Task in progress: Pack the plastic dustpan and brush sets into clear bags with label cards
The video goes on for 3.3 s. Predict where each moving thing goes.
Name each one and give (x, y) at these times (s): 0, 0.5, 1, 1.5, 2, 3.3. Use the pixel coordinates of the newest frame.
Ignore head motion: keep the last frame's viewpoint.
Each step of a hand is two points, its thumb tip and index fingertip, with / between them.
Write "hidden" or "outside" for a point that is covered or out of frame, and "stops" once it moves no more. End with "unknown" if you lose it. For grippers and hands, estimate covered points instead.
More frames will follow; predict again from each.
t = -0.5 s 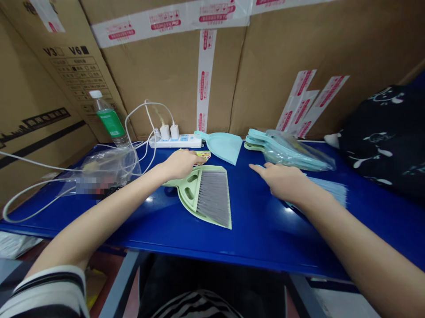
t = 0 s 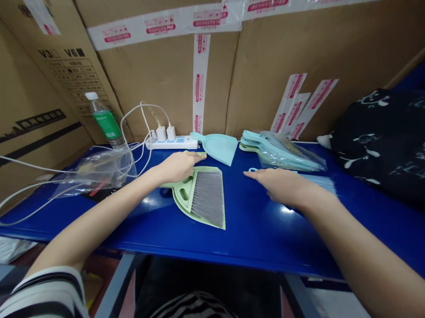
yellow-green label card: (201, 156) (210, 189) (209, 195) (210, 193) (211, 192) (205, 185)
left hand: (190, 164)/(204, 160) (199, 212)/(212, 212) (208, 227)/(208, 217) (201, 207)/(200, 210) (206, 213)/(210, 216) (217, 220)/(221, 216)
right hand: (266, 182)/(240, 174) (219, 191)/(212, 177) (211, 200)/(207, 181) (213, 200)/(208, 180) (209, 202)/(202, 183) (208, 205)/(200, 183)

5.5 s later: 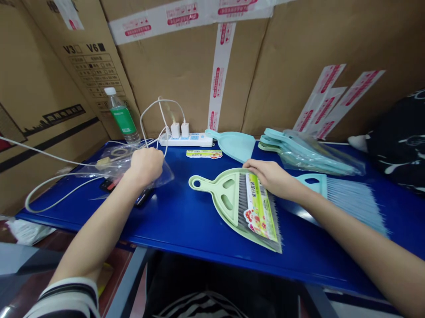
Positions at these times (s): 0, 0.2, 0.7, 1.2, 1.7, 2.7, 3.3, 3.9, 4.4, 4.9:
green dustpan and brush set: (240, 201) (241, 198) (254, 197) (247, 202) (247, 205) (239, 205) (232, 204) (225, 198) (220, 190) (219, 187)
yellow-green label card: (258, 207) (259, 204) (276, 202) (266, 207) (266, 211) (257, 211) (248, 211) (240, 204) (236, 193) (234, 190)
clear plastic bag: hidden (161, 183) (176, 192) (186, 191) (198, 193) (203, 194) (212, 202) (212, 200) (210, 192) (213, 189)
right hand: (248, 167)/(246, 177) (253, 164)/(250, 173) (261, 161)/(258, 169) (254, 166)/(252, 176) (253, 167)/(253, 178) (251, 169)/(249, 179) (246, 170)/(245, 177) (245, 164)/(240, 172) (239, 178)/(234, 157) (236, 180)/(246, 153)

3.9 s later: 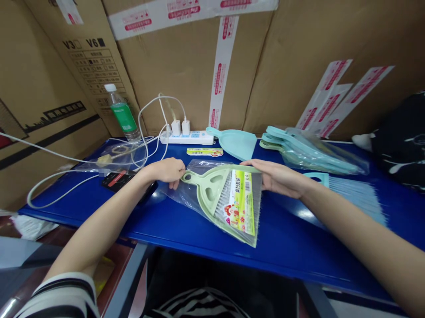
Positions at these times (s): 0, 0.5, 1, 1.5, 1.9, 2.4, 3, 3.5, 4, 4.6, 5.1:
green dustpan and brush set: (224, 195) (220, 188) (220, 185) (219, 184) (218, 182) (216, 180) (210, 182) (207, 187) (210, 188) (217, 184) (219, 186)
yellow-green label card: (240, 201) (236, 191) (234, 188) (233, 186) (230, 184) (228, 182) (220, 184) (214, 190) (216, 193) stops
clear plastic bag: (211, 197) (210, 189) (212, 186) (213, 185) (214, 183) (216, 184) (217, 187) (215, 195) (218, 198) stops
left hand: (180, 175)/(177, 185) (175, 176)/(173, 186) (173, 175)/(171, 184) (173, 175)/(170, 185) (172, 174)/(170, 184) (172, 174)/(170, 184) (166, 172)/(165, 180) (171, 162)/(171, 164) (183, 164)/(181, 168) (198, 166)/(201, 163) (201, 167)/(205, 166)
right hand: (246, 162)/(240, 170) (240, 176)/(235, 155) (236, 178)/(247, 151) (232, 184)/(224, 171) (235, 175)/(232, 167) (238, 173)/(238, 163) (239, 183)/(241, 165) (245, 176)/(243, 175) (250, 180)/(247, 178) (265, 203)/(264, 199) (240, 199)/(247, 196)

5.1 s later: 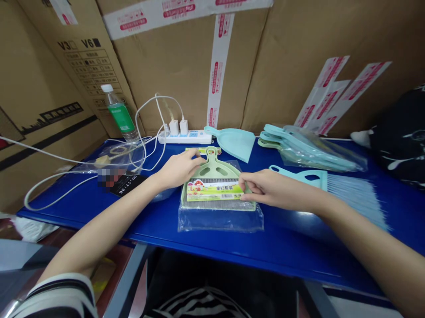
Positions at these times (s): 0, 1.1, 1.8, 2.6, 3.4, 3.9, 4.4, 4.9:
yellow-green label card: (215, 191) (223, 188) (226, 187) (219, 187) (216, 186) stops
left hand: (199, 166)/(203, 165) (202, 181)/(198, 184) (212, 203)/(208, 201) (194, 186)/(194, 189) (171, 179)/(175, 179) (180, 184)/(184, 183) (190, 190)/(197, 184) (217, 215)/(210, 207)
right hand: (238, 198)/(245, 195) (250, 198)/(255, 196) (239, 200)/(246, 206) (235, 205)/(239, 204) (235, 204)/(239, 204) (236, 205)/(240, 205) stops

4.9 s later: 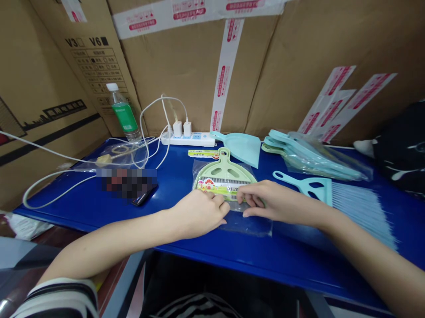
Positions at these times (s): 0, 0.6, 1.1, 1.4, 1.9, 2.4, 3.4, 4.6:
yellow-green label card: (221, 188) (223, 189) (225, 189) (225, 190) (226, 189) (226, 189) (229, 190) (228, 194)
left hand: (221, 220)/(214, 211) (220, 207)/(217, 209) (215, 203)/(216, 206) (207, 205)/(211, 206) (210, 232)/(208, 211) (194, 220)/(201, 223) (208, 205)/(208, 204) (211, 208)/(214, 210)
right hand: (239, 213)/(244, 210) (243, 214)/(244, 210) (247, 216)/(245, 211) (247, 219)/(246, 212) (269, 231)/(253, 224) (254, 210)/(265, 216) (247, 216)/(253, 217) (249, 211)/(259, 219)

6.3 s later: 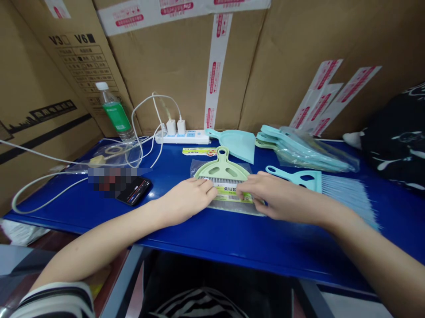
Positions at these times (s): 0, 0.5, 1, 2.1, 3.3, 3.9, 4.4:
left hand: (203, 198)/(211, 197) (207, 201)/(226, 199) (198, 195)/(210, 199) (197, 189)/(189, 195) (189, 193)/(202, 202) (194, 191)/(189, 196) (190, 194)/(194, 192)
right hand: (256, 198)/(245, 206) (231, 194)/(230, 198) (240, 198)/(248, 193) (260, 197)/(261, 197) (249, 198)/(260, 194) (260, 200)/(261, 197) (259, 199)/(258, 197)

